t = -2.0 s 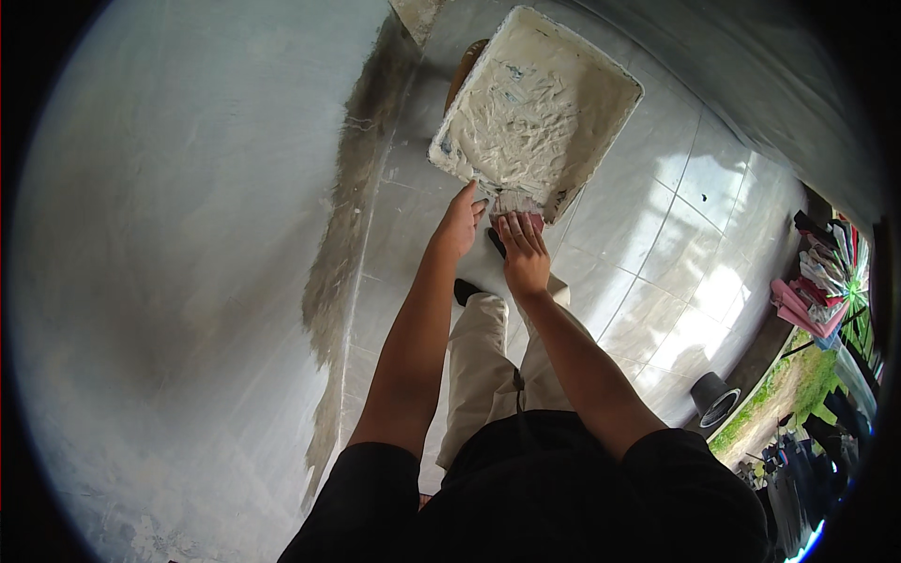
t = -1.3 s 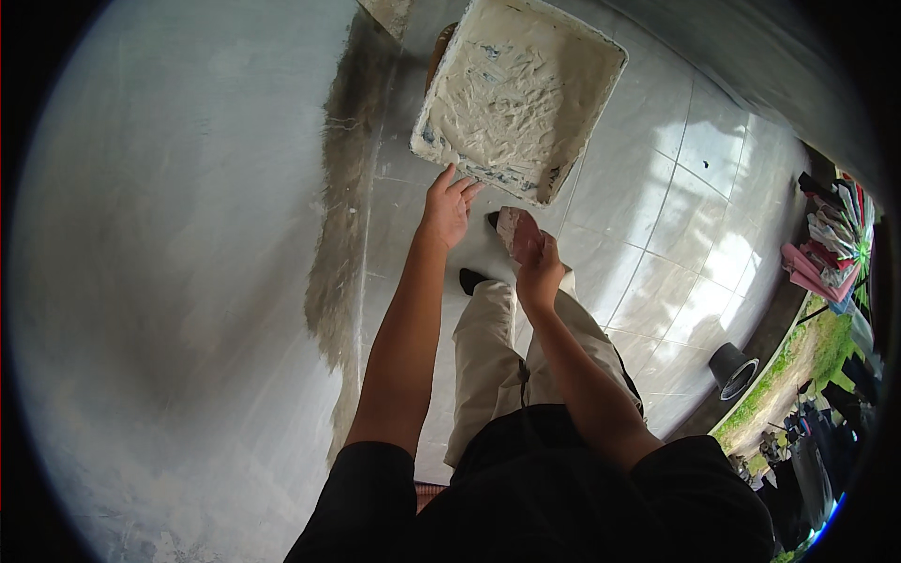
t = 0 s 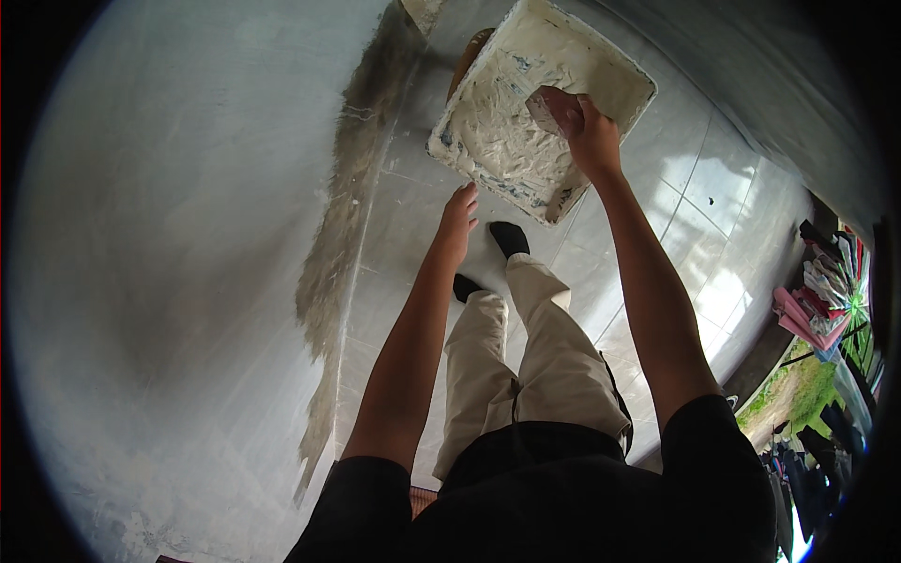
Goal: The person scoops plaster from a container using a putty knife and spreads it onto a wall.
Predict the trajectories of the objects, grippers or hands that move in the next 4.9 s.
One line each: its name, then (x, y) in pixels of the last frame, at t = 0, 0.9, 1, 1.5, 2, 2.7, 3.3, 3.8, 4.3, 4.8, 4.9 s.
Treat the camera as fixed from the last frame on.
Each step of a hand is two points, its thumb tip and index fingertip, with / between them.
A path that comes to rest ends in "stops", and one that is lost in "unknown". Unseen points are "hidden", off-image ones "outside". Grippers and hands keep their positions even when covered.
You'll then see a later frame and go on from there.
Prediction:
red plastic putty knife: (555, 111) (533, 101) (528, 102) (544, 119) (558, 120) (270, 180) hidden hidden (102, 532) hidden hidden
left hand: (470, 183)/(467, 185) (475, 199)/(477, 202) (471, 201)/(474, 203) (473, 212)/(476, 213) (473, 222)/(475, 219) (231, 317)/(250, 252) (164, 511)/(142, 497) (153, 483)/(123, 499) (153, 468)/(120, 485) stops
right hand: (571, 111)/(577, 97) (544, 99)/(542, 88) (540, 97)/(536, 86) (555, 110)/(554, 97) (574, 111)/(567, 101) (328, 179)/(282, 151) unknown

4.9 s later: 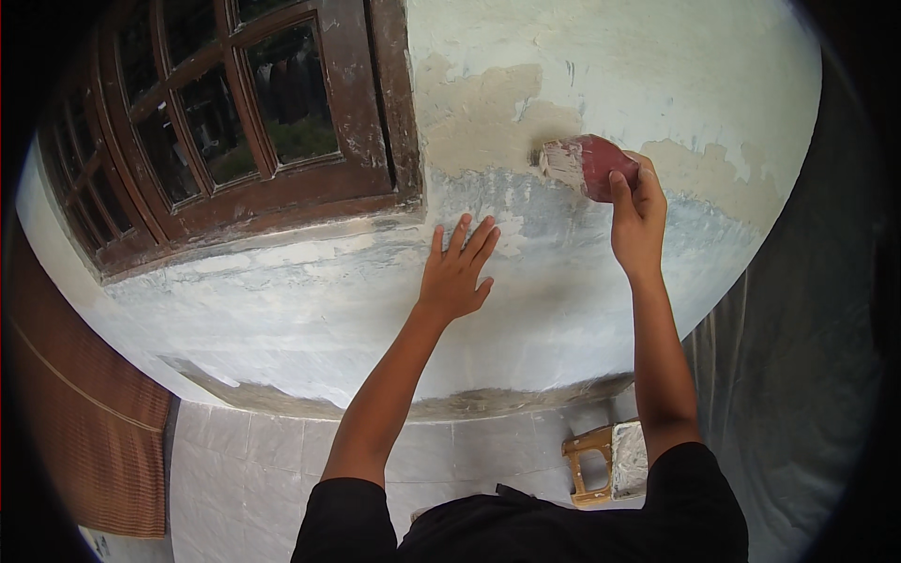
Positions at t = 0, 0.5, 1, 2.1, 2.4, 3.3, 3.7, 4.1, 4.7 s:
red plastic putty knife: (588, 166) (584, 133) (619, 163) (561, 130) (576, 119) (559, 112) (606, 142) (559, 173) (565, 171)
right hand: (618, 171)/(612, 156) (612, 131)/(606, 115) (643, 170)/(641, 153) (589, 121)/(575, 103) (609, 117)/(598, 98) (587, 100)/(573, 82) (627, 152)/(626, 135) (578, 193)/(576, 186) (586, 193)/(583, 183)

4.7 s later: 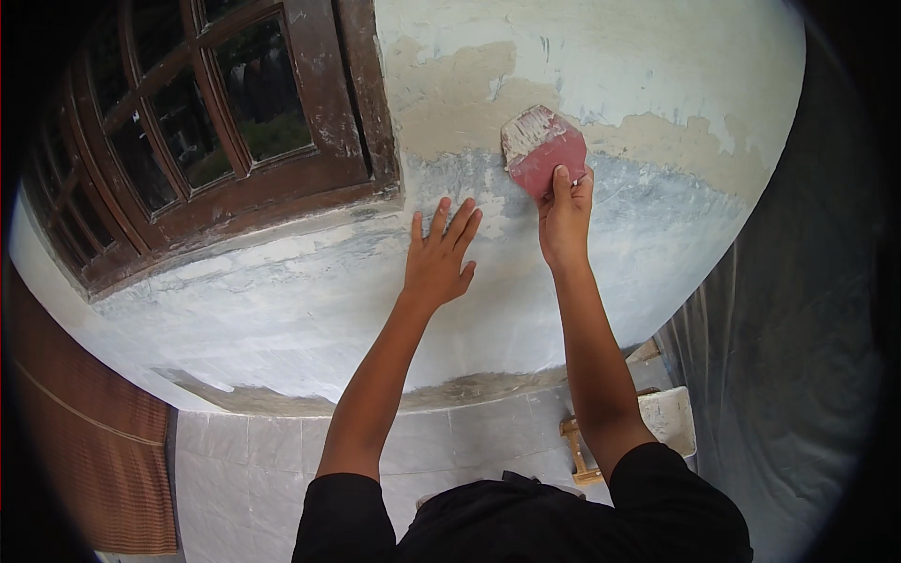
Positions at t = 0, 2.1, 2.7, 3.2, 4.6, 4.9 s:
red plastic putty knife: (543, 151) (583, 177) (580, 152) (605, 149) (526, 126) (562, 138)
right hand: (566, 172)/(563, 161) (603, 183)/(600, 172) (598, 158)/(593, 145) (620, 149)/(614, 134) (549, 116)/(545, 102) (578, 130)/(577, 116)

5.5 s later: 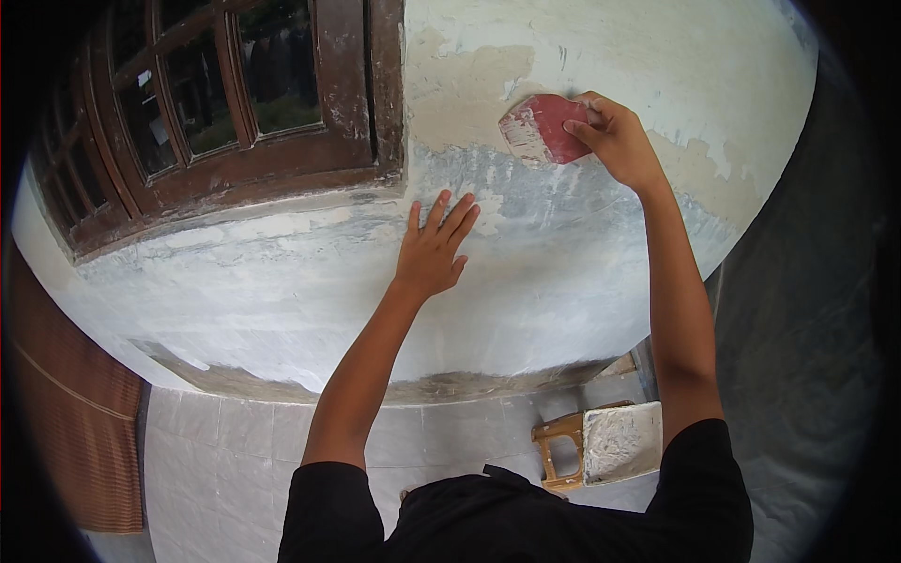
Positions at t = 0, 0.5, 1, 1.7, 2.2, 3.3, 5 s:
red plastic putty knife: (545, 129) (555, 116) (586, 121) (581, 126) (599, 144) (580, 138) (626, 133)
right hand: (574, 124)/(574, 107) (571, 107)/(565, 85) (604, 113)/(601, 95) (606, 123)/(605, 111) (615, 143)/(615, 135) (611, 137)/(610, 123) (639, 129)/(635, 113)

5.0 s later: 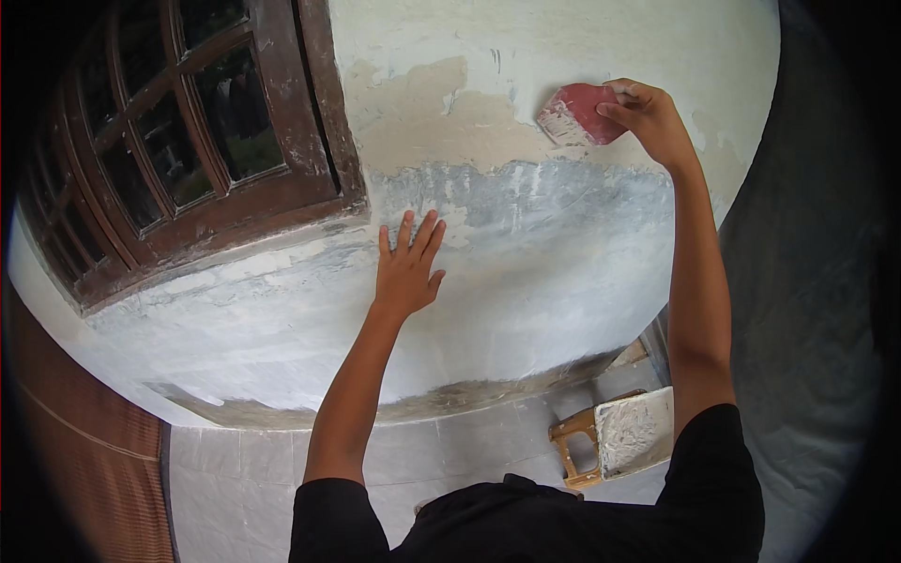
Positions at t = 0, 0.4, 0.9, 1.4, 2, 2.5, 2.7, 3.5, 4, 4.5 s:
red plastic putty knife: (581, 115) (559, 127) (582, 124) (604, 145) (630, 297) (650, 391) (648, 415) (616, 451) (614, 425) (612, 420)
right hand: (593, 108)/(588, 93) (579, 113)/(572, 96) (601, 115)/(597, 99) (621, 143)/(618, 132) (645, 301)/(645, 295) (659, 395)/(658, 390) (656, 419)/(654, 417) (623, 451)/(627, 451) (621, 425)/(625, 423) (617, 417)/(619, 415)

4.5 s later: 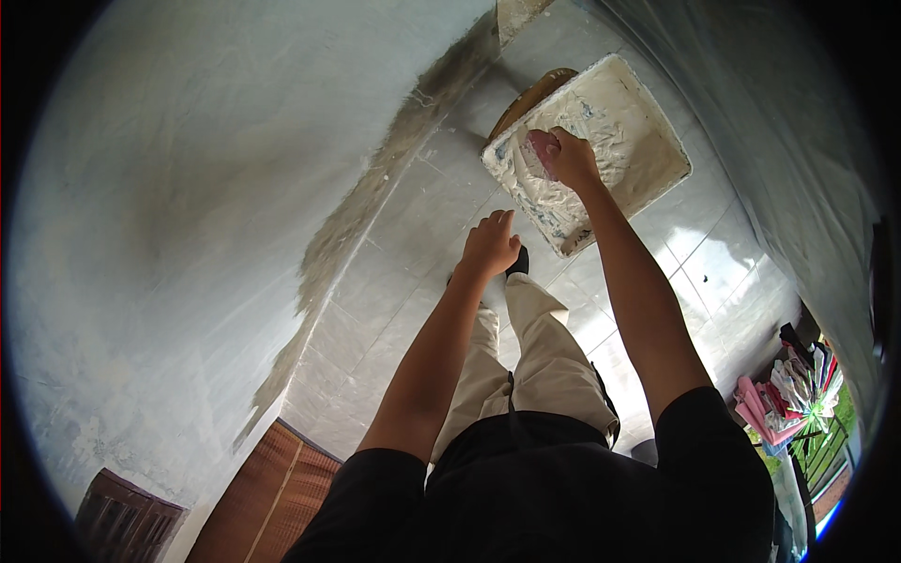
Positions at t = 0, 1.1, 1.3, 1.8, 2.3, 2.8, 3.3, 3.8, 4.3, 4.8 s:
red plastic putty knife: (542, 153) (555, 157) (549, 152) (558, 154) (579, 158) (591, 175) (606, 149) (335, 59) hidden hidden
left hand: (515, 239)/(510, 211) (500, 261)/(491, 240) (494, 266)/(484, 244) (486, 273)/(477, 251) (468, 267)/(459, 243) (476, 284)/(469, 261) (465, 279)/(457, 250) (261, 277)/(226, 240) (108, 382)/(70, 378) (105, 356)/(58, 368)
right hand: (549, 146)/(551, 137) (565, 150)/(571, 140) (560, 146)/(566, 140) (573, 150)/(575, 144) (595, 154)/(600, 140) (595, 171)/(601, 161) (629, 155)/(626, 143) (437, 74)/outside unknown

